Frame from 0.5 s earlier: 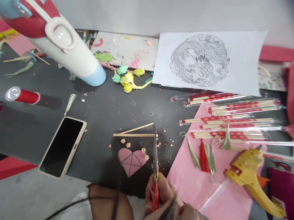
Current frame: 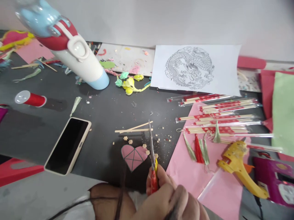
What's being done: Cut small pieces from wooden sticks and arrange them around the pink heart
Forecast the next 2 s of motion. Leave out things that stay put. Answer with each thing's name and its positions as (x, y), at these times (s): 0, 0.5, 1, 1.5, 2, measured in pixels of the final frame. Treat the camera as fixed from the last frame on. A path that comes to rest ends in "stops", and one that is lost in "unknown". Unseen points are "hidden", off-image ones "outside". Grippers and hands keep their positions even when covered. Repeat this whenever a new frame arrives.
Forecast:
red and yellow handled scissors: hidden (162, 172) (176, 209) outside outside
thin wooden stick: hidden (137, 143) (142, 174) outside (154, 219)

